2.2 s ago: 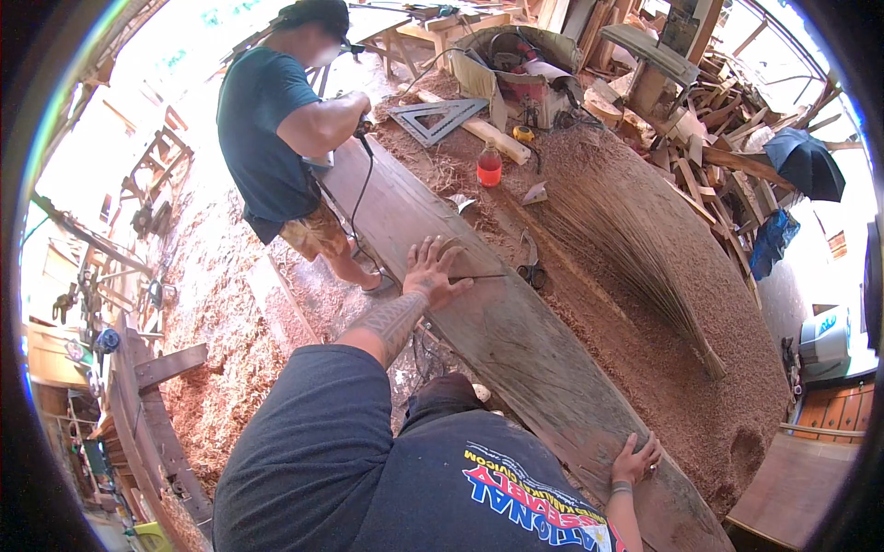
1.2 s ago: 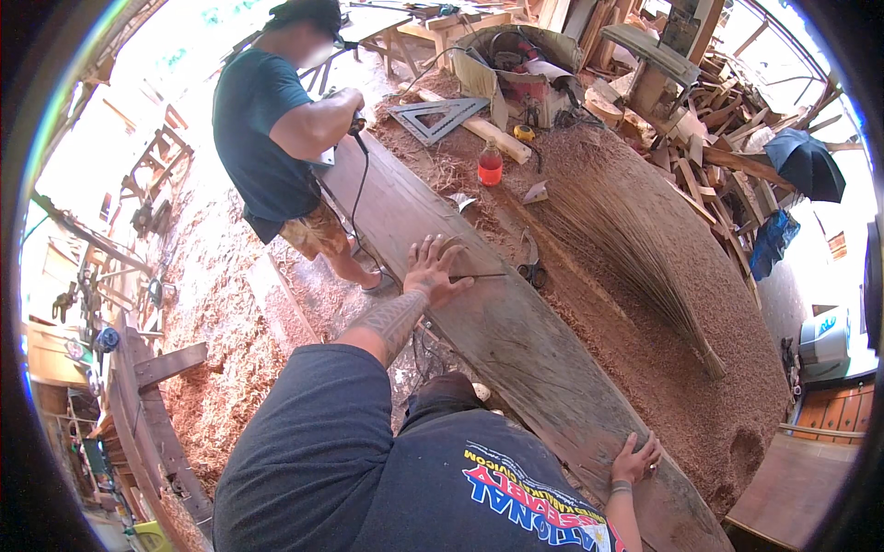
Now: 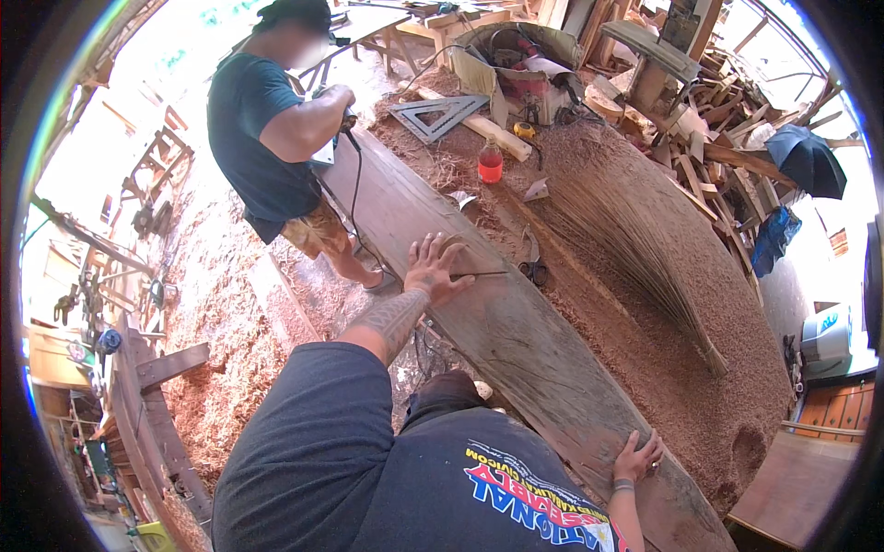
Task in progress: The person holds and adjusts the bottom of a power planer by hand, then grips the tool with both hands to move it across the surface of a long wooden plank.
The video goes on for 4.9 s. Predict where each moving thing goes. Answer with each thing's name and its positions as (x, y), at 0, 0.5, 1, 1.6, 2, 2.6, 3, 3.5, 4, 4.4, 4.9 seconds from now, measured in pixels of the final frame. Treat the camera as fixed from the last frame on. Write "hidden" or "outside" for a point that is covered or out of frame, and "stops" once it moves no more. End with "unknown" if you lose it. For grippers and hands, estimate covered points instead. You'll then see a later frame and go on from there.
corded power planer: (343, 120) (346, 120) (351, 121) (356, 122) stops

